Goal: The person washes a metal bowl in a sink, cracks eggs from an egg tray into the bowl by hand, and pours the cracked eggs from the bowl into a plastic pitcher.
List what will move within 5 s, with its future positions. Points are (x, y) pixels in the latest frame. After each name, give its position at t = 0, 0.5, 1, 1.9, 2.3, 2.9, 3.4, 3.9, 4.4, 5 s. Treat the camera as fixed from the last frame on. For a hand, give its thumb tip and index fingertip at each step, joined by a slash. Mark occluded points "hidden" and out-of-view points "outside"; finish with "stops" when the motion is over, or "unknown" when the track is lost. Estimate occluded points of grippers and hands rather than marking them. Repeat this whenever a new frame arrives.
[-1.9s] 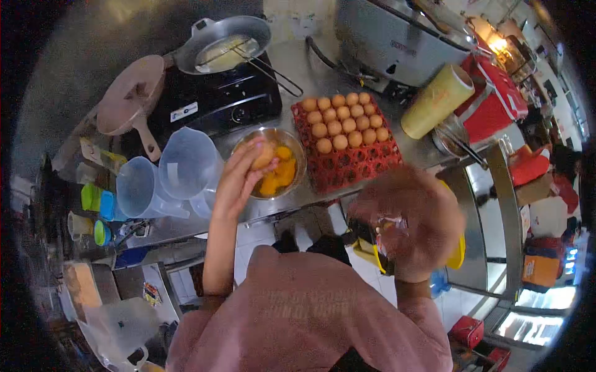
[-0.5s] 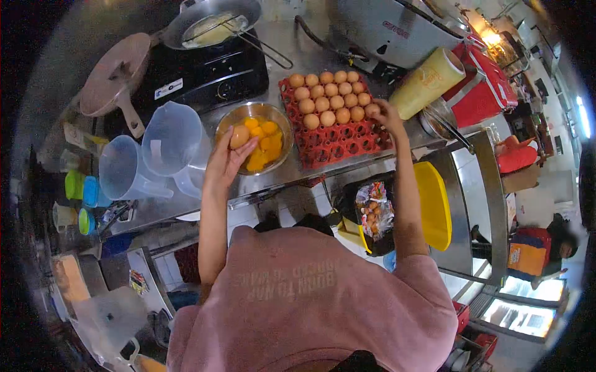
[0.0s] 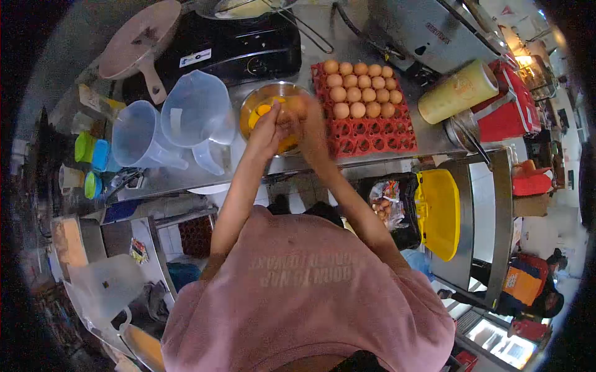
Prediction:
brown egg: (282, 115) (277, 109) (271, 118) hidden hidden (296, 117) (408, 197) (315, 127) (277, 115) (273, 111)
brown egg: (298, 105) (295, 105) (288, 110) (296, 112) (288, 113) (355, 117) hidden hidden hidden hidden
brown egg: (387, 110) (387, 110) (387, 110) (387, 110) (387, 110) (387, 110) (387, 110) (389, 108) (373, 102) (299, 103)
left hand: (275, 103)/(287, 105) (268, 102)/(279, 100) (287, 117)/(282, 98) (285, 117)/(284, 102) (272, 113)/(274, 100) (310, 114)/(306, 109) (424, 185)/(417, 196) (310, 117)/(321, 115) (267, 107)/(280, 104) (264, 101)/(278, 99)
right hand: (298, 111)/(310, 95) (294, 109)/(303, 95) (296, 112)/(291, 105) (291, 126)/(297, 111) (294, 118)/(291, 105) (359, 126)/(355, 114) (425, 216)/(426, 221) (397, 104)/(400, 93) (380, 106)/(377, 92) (294, 115)/(307, 94)

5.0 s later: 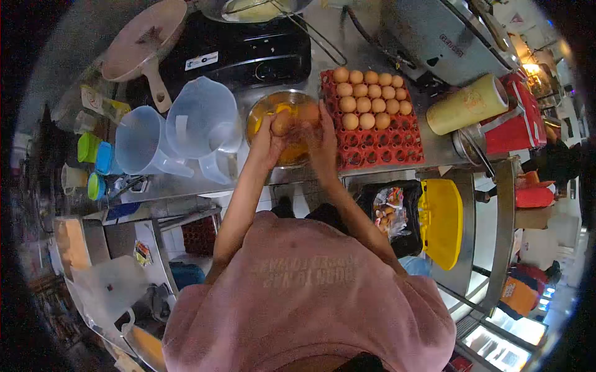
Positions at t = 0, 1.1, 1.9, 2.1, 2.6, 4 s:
brown egg: (282, 123) hidden (287, 118) (296, 133) (281, 128) (291, 124)
brown egg: (308, 113) (296, 119) (312, 116) (370, 144) hidden hidden
brown egg: (382, 121) (382, 121) (382, 121) (382, 121) (382, 121) (310, 122)
left hand: (273, 112)/(287, 110) (289, 130)/(285, 114) (307, 119)/(293, 101) (298, 115)/(299, 112) (275, 120)/(282, 118) (283, 115)/(294, 114)
right hand: (304, 128)/(317, 107) (303, 126)/(298, 105) (318, 129)/(314, 110) (376, 159)/(377, 141) (411, 176)/(414, 168) (305, 130)/(319, 111)

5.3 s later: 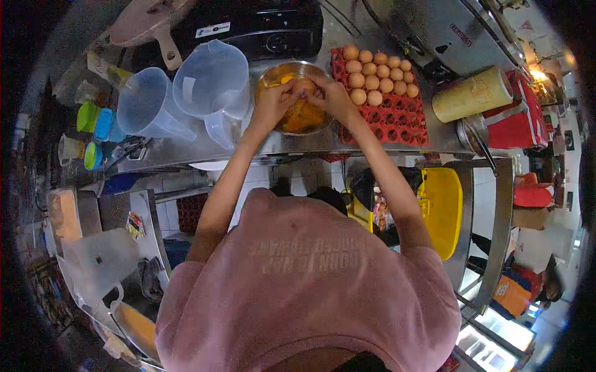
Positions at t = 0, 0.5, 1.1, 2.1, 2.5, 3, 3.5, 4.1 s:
brown egg: hidden hidden (296, 83) (286, 82) (275, 84) (300, 83) (295, 87) (284, 85)
brown egg: (304, 88) (304, 82) (314, 81) hidden hidden hidden hidden hidden
brown egg: (374, 98) (374, 98) (374, 98) (374, 98) (374, 97) (342, 75) (314, 83) (312, 82)
left hand: (300, 91)/(294, 75) (294, 89)/(291, 76) (314, 82)/(305, 65) (276, 74)/(286, 74) (266, 74)/(281, 75) (292, 71)/(299, 72) (289, 74)/(301, 75) (300, 83)/(299, 77)
right hand: (307, 93)/(307, 74) (317, 85)/(307, 70) (320, 94)/(317, 72) (380, 109)/(384, 95) (375, 103)/(378, 88) (337, 85)/(351, 68) (312, 90)/(326, 71) (315, 79)/(311, 74)

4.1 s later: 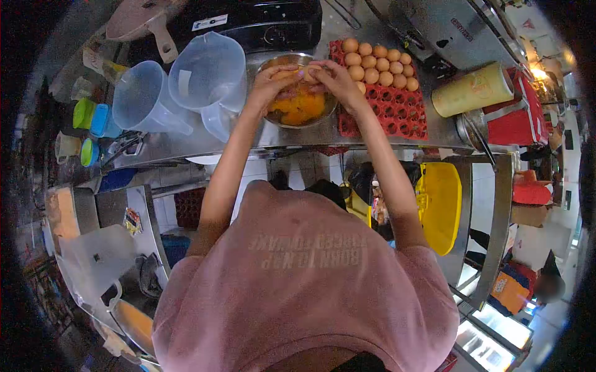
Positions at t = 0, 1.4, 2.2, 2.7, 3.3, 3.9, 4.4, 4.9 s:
brown egg: (282, 77) (287, 82) (283, 80) (302, 79) (289, 81) (285, 84) (286, 81) (286, 78)
brown egg: (310, 74) (418, 170) hidden hidden hidden hidden hidden hidden
brown egg: (359, 88) (359, 88) (357, 89) (325, 77) (320, 72) (309, 77) (306, 76) (307, 67)
left hand: (298, 75)/(298, 69) (283, 68)/(293, 69) (273, 68)/(292, 72) (295, 67)/(302, 71) (289, 65)/(296, 68) (304, 83)/(299, 68) (300, 84)/(297, 69) (300, 76)/(299, 58)
right hand: (314, 71)/(309, 66) (426, 169)/(420, 159) (360, 92)/(359, 78) (312, 84)/(334, 67) (331, 72)/(321, 67) (312, 84)/(313, 70) (307, 82)/(310, 63) (320, 77)/(307, 55)

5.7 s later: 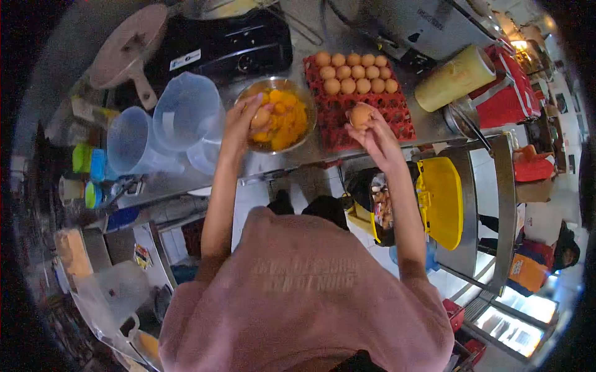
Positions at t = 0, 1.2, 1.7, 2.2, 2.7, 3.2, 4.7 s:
brown egg: (260, 117) (253, 124) (257, 129) (265, 120) hidden hidden (258, 125)
brown egg: (360, 115) (299, 86) (379, 108) hidden hidden hidden hidden
left hand: (259, 96)/(264, 98) (250, 105)/(253, 106) (254, 108)/(257, 109) (262, 103)/(264, 97) (260, 110)/(269, 108) (258, 124)/(265, 122) (246, 117)/(257, 112)
right hand: (367, 120)/(359, 104) (301, 106)/(278, 64) (385, 114)/(377, 96) (399, 123)/(401, 114) (223, 53)/(223, 41) (170, 75)/(168, 64) (397, 87)/(399, 75)

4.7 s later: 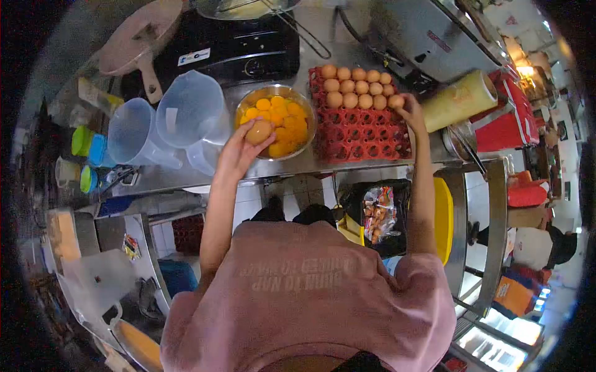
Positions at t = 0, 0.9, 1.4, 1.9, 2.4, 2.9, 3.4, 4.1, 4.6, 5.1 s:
metal bowl: (275, 122) (275, 122) (275, 122) (275, 122) (275, 122) (277, 122) (278, 115) (261, 83) (245, 78) (241, 61)
large clear plastic pitcher with white label: (193, 112) (193, 112) (193, 112) (193, 112) (193, 112) (193, 112) (193, 112) (180, 140) (182, 137) (187, 139)
brown egg: (259, 131) (264, 117) (261, 120) (267, 115) (259, 124) (237, 120) (179, 167) (171, 184) (181, 195) (214, 195)
brown egg: (396, 101) (287, 110) (281, 112) (283, 104) (386, 178) hidden hidden hidden hidden hidden
left hand: (248, 122)/(259, 118) (258, 105)/(266, 102) (278, 127)/(276, 106) (285, 118)/(278, 95) (252, 110)/(261, 111) (225, 105)/(241, 103) (181, 161)/(181, 144) (170, 178)/(161, 161) (170, 190)/(161, 175) (210, 192)/(195, 173)
right hand: (399, 105)/(402, 94) (290, 113)/(289, 102) (297, 109)/(289, 109) (284, 108)/(275, 94) (392, 171)/(388, 165) (303, 143)/(295, 141) (306, 136)/(302, 128) (301, 103)/(293, 102) (281, 95)/(276, 98) (277, 77)/(271, 79)

